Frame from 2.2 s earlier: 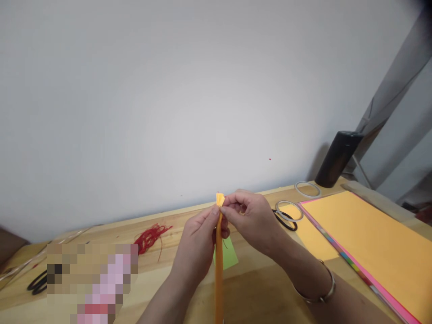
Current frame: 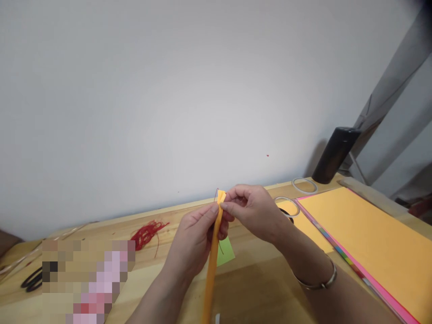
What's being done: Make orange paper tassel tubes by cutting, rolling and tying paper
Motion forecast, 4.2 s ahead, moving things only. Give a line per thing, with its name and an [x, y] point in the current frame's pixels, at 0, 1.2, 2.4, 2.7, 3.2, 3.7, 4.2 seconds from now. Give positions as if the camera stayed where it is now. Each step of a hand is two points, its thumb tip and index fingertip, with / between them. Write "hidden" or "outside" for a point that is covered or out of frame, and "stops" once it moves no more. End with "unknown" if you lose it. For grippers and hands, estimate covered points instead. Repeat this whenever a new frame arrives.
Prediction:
left hand: [219, 206]/[230, 221] [218, 206]/[232, 217] [222, 206]/[233, 214] [220, 205]/[230, 209] [218, 204]/[229, 209] [225, 207]/[235, 227] [222, 206]/[236, 217]
right hand: [224, 205]/[225, 212] [224, 196]/[226, 194] [223, 195]/[225, 199] [231, 177]/[226, 199] [224, 190]/[221, 192] [222, 200]/[231, 208] [224, 193]/[235, 203]

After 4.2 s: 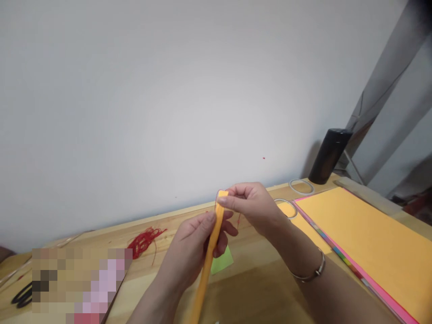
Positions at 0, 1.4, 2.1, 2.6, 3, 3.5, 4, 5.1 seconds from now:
pleated orange paper strip with red thread: [209, 258] [211, 252] [220, 255] [221, 253] [219, 253] [218, 254] [218, 254] [216, 260]
left hand: [218, 211]/[232, 222] [218, 218]/[233, 222] [224, 217]/[229, 213] [223, 216]/[231, 212] [221, 216]/[228, 212] [221, 216]/[226, 210] [218, 213]/[220, 202] [199, 206]/[205, 209]
right hand: [219, 198]/[230, 208] [225, 193]/[233, 203] [215, 203]/[220, 216] [216, 203]/[220, 215] [215, 207]/[217, 214] [213, 205]/[217, 212] [212, 207]/[217, 213] [209, 213]/[208, 213]

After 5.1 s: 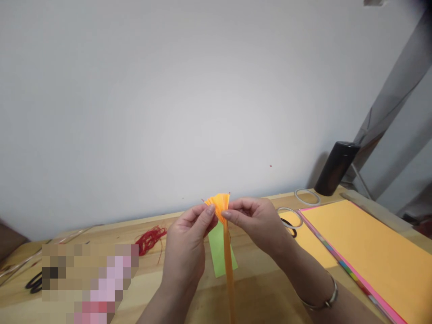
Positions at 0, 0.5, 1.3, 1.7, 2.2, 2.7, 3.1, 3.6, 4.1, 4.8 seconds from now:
pleated orange paper strip with red thread: [228, 257] [234, 249] [225, 272] [222, 278] outside outside [285, 263] [265, 253] [267, 258] [264, 302]
small green paper piece: [220, 252] [220, 252] [220, 252] [220, 252] [220, 252] [220, 252] [220, 252] [212, 229] [199, 219] [202, 222]
left hand: [213, 206]/[217, 209] [213, 205]/[216, 205] [228, 214]/[234, 220] [219, 211]/[222, 212] [224, 222]/[220, 219] [183, 209]/[180, 205] outside [227, 272]/[226, 251] [229, 264]/[226, 227] [200, 312]/[204, 306]
right hand: [223, 213]/[221, 214] [227, 207]/[224, 207] [233, 194]/[232, 199] [247, 206]/[243, 203] [225, 234]/[209, 236] [207, 286]/[209, 266] [256, 214]/[250, 207] [250, 230]/[236, 225] [243, 252]/[233, 250] [271, 261]/[272, 265]

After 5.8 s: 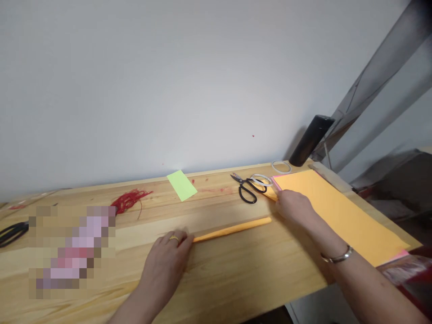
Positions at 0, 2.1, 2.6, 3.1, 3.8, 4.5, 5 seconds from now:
large orange paper sheet: [337, 212] [337, 214] [224, 234] [191, 265] [192, 224] [200, 224] [207, 206]
small orange paper piece: [270, 192] [217, 203] [217, 203] [217, 203] hidden hidden hidden
left hand: [181, 248]/[194, 240] [177, 226]/[181, 223] [172, 216]/[192, 219] [164, 217]/[189, 218] [170, 231]/[177, 217] [173, 220]/[176, 208] [178, 204]/[181, 197]
right hand: [281, 201]/[280, 204] [309, 211]/[306, 213] [233, 284]/[224, 285] [249, 261]/[235, 261] [235, 228]/[229, 228] [241, 212]/[239, 200] [237, 178]/[239, 184]

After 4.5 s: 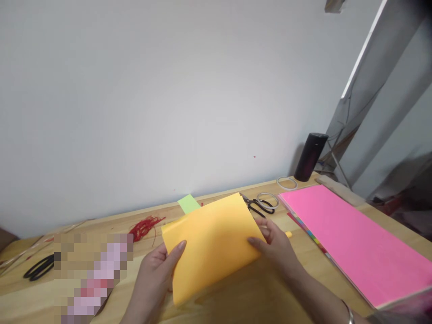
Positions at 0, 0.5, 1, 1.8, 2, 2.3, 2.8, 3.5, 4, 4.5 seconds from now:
large orange paper sheet: [211, 246] [215, 228] [219, 233] [221, 236] [221, 237] [222, 240] stops
left hand: [187, 244]/[189, 232] [191, 228]/[193, 221] [196, 228]/[199, 225] [190, 229]/[195, 223] [190, 227]/[194, 223] [191, 227]/[194, 224] [191, 229]/[195, 224] [192, 227]/[194, 223] stops
right hand: [249, 233]/[247, 221] [242, 199]/[245, 205] [243, 201]/[254, 210] [244, 202]/[256, 214] [244, 203]/[254, 214] [245, 202]/[256, 215] [245, 202]/[256, 215] [244, 201]/[255, 214] [242, 204]/[252, 214] [242, 203]/[256, 213]

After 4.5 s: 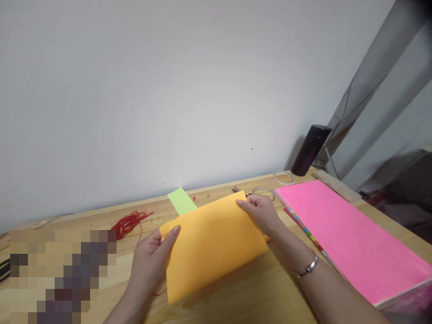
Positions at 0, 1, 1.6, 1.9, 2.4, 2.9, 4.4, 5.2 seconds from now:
large orange paper sheet: [214, 244] [215, 247] [223, 261] [220, 276] [221, 288] [211, 218] [221, 254] [216, 256]
left hand: [180, 226]/[183, 223] [182, 228]/[184, 223] [190, 259]/[197, 258] [199, 282]/[218, 245] [201, 283]/[218, 257] [201, 228]/[206, 221] [204, 240]/[212, 231] [198, 233]/[204, 228]
right hand: [238, 201]/[252, 211] [239, 198]/[256, 209] [237, 205]/[253, 213] [230, 220]/[246, 227] [230, 224]/[242, 230] [228, 215]/[219, 201] [237, 203]/[233, 205] [235, 203]/[240, 214]

